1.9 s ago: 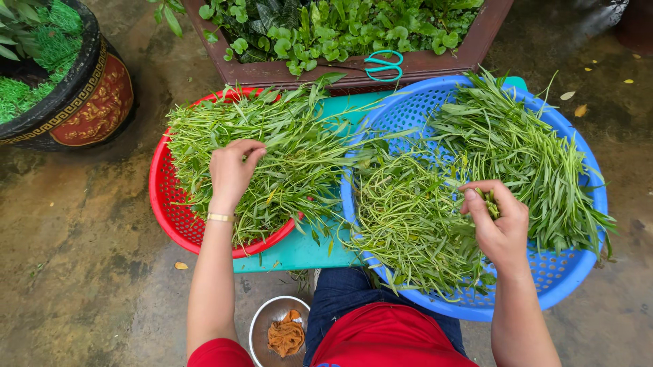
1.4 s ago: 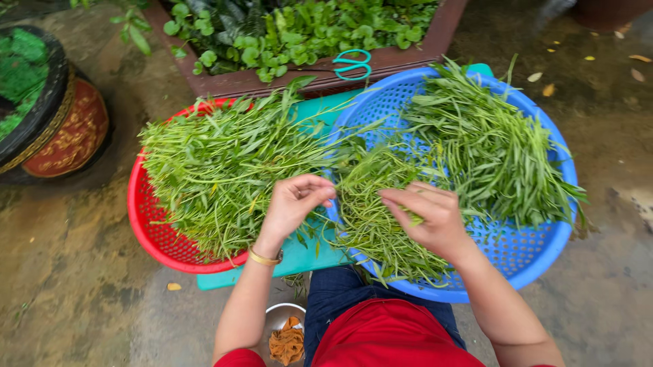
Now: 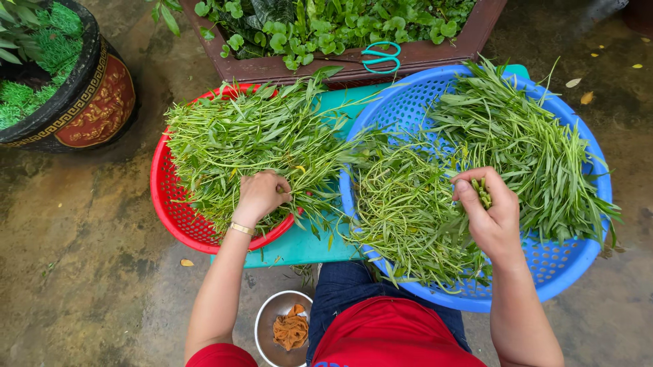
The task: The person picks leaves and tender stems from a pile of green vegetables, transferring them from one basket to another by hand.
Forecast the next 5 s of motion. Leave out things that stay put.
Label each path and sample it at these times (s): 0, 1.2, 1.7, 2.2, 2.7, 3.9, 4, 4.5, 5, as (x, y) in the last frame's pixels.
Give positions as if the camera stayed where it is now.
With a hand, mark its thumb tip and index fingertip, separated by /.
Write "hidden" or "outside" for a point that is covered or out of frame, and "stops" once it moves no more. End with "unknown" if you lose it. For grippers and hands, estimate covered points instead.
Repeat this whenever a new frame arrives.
bunch of water spinach tips: (480, 196) (472, 207) (437, 214) (490, 196) (530, 197) (523, 186) (538, 191) (512, 199) (424, 209)
water spinach stem: (301, 179) (305, 149) (396, 194) hidden hidden hidden hidden hidden hidden
water spinach stem: hidden hidden hidden hidden hidden hidden hidden (332, 159) (396, 195)
left hand: (288, 199)/(285, 192) (277, 165)/(278, 159) (369, 204)/(368, 199) (391, 216)/(391, 205) (306, 170)/(304, 167) (377, 199)/(375, 189) (329, 180)/(329, 173) (309, 169)/(307, 165) (384, 195)/(381, 193)
right hand: (460, 182)/(458, 181) (442, 200)/(449, 196) (419, 202)/(408, 182) (468, 179)/(468, 173) (509, 175)/(513, 172) (495, 165)/(494, 162) (518, 165)/(517, 167) (496, 175)/(495, 172) (402, 208)/(398, 195)

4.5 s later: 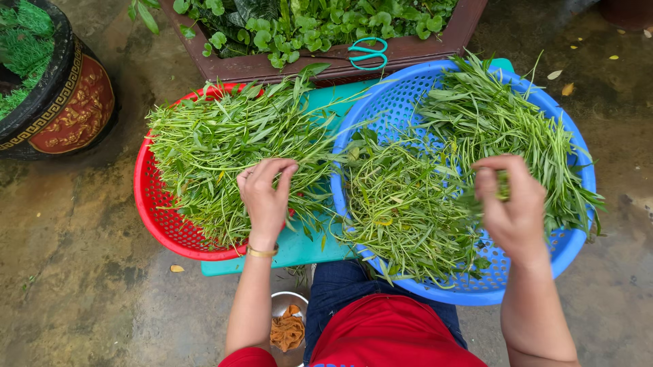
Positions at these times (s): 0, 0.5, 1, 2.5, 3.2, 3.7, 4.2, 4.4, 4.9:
bunch of water spinach tips: (495, 190) (411, 204) (523, 181) (474, 189) (436, 186) (393, 212) (408, 198) (410, 193) (443, 182)
water spinach stem: (316, 158) (382, 191) hidden hidden hidden hidden hidden hidden hidden
water spinach stem: hidden hidden hidden hidden (279, 170) (357, 204) (367, 186) (372, 180) (395, 165)
left hand: (293, 169)/(291, 165) (369, 192)/(367, 190) (290, 200)/(289, 192) (326, 200)/(326, 196) (268, 187)/(259, 175) (347, 210)/(340, 193) (351, 182)/(356, 182) (352, 178)/(357, 179) (371, 191)/(367, 172)
right hand: (479, 167)/(477, 164) (388, 203)/(384, 191) (494, 165)/(495, 162) (459, 167)/(453, 160) (406, 167)/(405, 165) (359, 205)/(350, 197) (372, 191)/(370, 185) (377, 185)/(377, 179) (409, 171)/(412, 166)

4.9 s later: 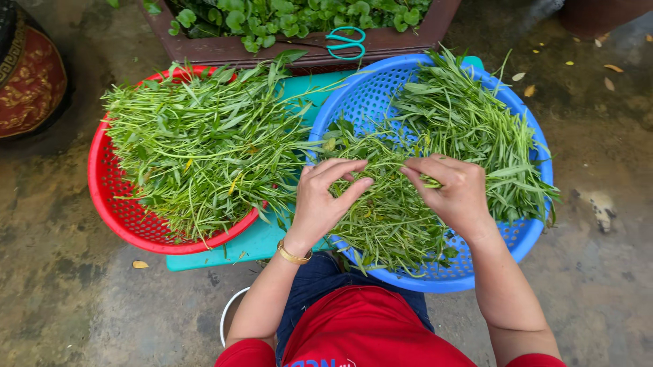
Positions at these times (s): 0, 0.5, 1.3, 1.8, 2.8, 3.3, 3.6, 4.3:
bunch of water spinach tips: (435, 181) (449, 214) (473, 130) hidden hidden hidden hidden hidden
water spinach stem: (393, 162) (423, 195) hidden hidden hidden hidden hidden hidden
water spinach stem: hidden hidden hidden hidden (223, 142) (318, 169) (379, 183) (365, 199)
left hand: (367, 186)/(364, 167) (410, 200)/(415, 190) (342, 217)/(342, 193) (256, 206)/(252, 193) (206, 163)/(205, 160) (254, 199)/(254, 190) (339, 204)/(338, 195) (352, 211)/(354, 203)
right hand: (407, 168)/(410, 164) (434, 199)/(434, 191) (472, 68)/(473, 64) (449, 120)/(445, 112) (370, 197)/(365, 195) (377, 194)/(375, 188) (379, 202)/(377, 192) (373, 205)/(365, 193)

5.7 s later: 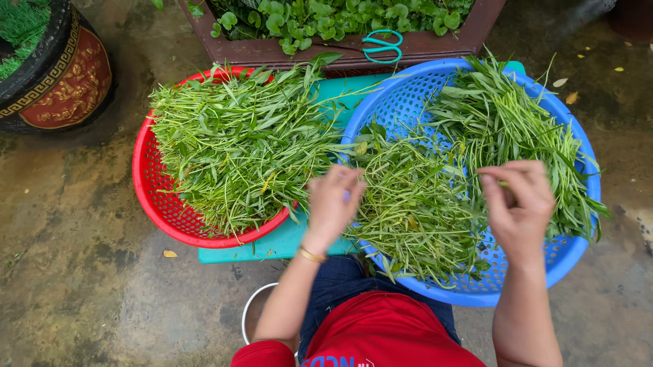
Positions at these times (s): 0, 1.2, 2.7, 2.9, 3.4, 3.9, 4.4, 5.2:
bunch of water spinach tips: (500, 199) (469, 219) (472, 208) (453, 197) (435, 193) (439, 202) (505, 200) (442, 207)
left hand: (364, 186)/(362, 176) (407, 208)/(408, 203) (295, 175)/(293, 170) (299, 175)/(293, 167) (397, 210)/(385, 197) (414, 191)/(417, 183) (307, 182)/(302, 174) (325, 178)/(324, 178)
right hand: (489, 178)/(488, 173) (423, 216)/(422, 205) (470, 184)/(459, 178) (434, 198)/(432, 183) (415, 184)/(410, 182) (422, 200)/(419, 194) (523, 172)/(518, 180) (417, 201)/(416, 193)

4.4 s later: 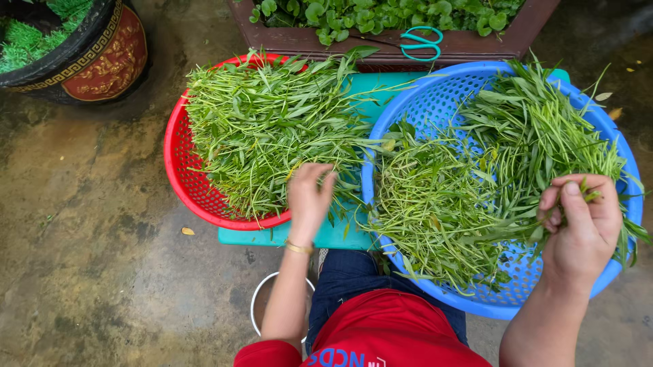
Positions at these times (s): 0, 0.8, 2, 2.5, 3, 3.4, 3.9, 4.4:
bunch of water spinach tips: (546, 212) (477, 212) (536, 213) (522, 216) (511, 222) (456, 213) (487, 203) (456, 219)
water spinach stem: hidden hidden (277, 116) (304, 107) (329, 130) (434, 168) (454, 175) (470, 159)
left hand: (336, 174)/(332, 165) (357, 171)/(355, 171) (246, 132)/(250, 123) (261, 131)/(259, 129) (288, 137)/(290, 141) (383, 162)/(384, 162) (398, 165)/(399, 171) (413, 153)/(416, 161)
right hand: (571, 184)/(564, 193) (450, 203)/(450, 196) (528, 196)/(524, 194) (507, 198)/(503, 189) (489, 208)/(486, 199) (422, 200)/(419, 180) (463, 184)/(456, 180) (431, 209)/(429, 195)

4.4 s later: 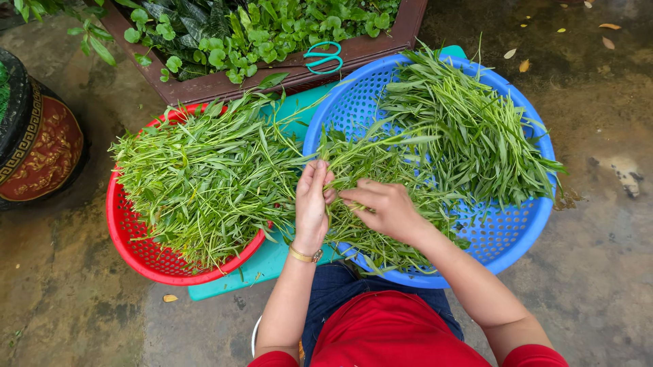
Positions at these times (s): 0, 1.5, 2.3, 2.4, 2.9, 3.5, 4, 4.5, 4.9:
bunch of water spinach tips: (372, 209) (490, 169) (453, 195) (456, 194) (432, 201) (458, 175) (470, 182) (419, 188) (433, 173)
water spinach stem: hidden hidden (307, 184) (330, 183) (376, 191) hidden hidden hidden hidden
water spinach stem: hidden hidden hidden hidden hidden hidden (308, 111) (367, 187) hidden
left hand: (321, 163)/(327, 169) (294, 193)/(287, 195) (335, 215)/(331, 208) (351, 225)/(342, 218) (339, 211)/(328, 194) (330, 183)/(324, 173) (296, 147)/(293, 143) (353, 197)/(348, 190) (368, 198)/(362, 188)
right hand: (350, 207)/(342, 196) (521, 129)/(519, 130) (449, 163)/(446, 161) (452, 163)/(448, 163) (393, 199)/(388, 187) (443, 150)/(437, 147) (473, 149)/(467, 150) (386, 196)/(361, 176) (421, 150)/(419, 151)

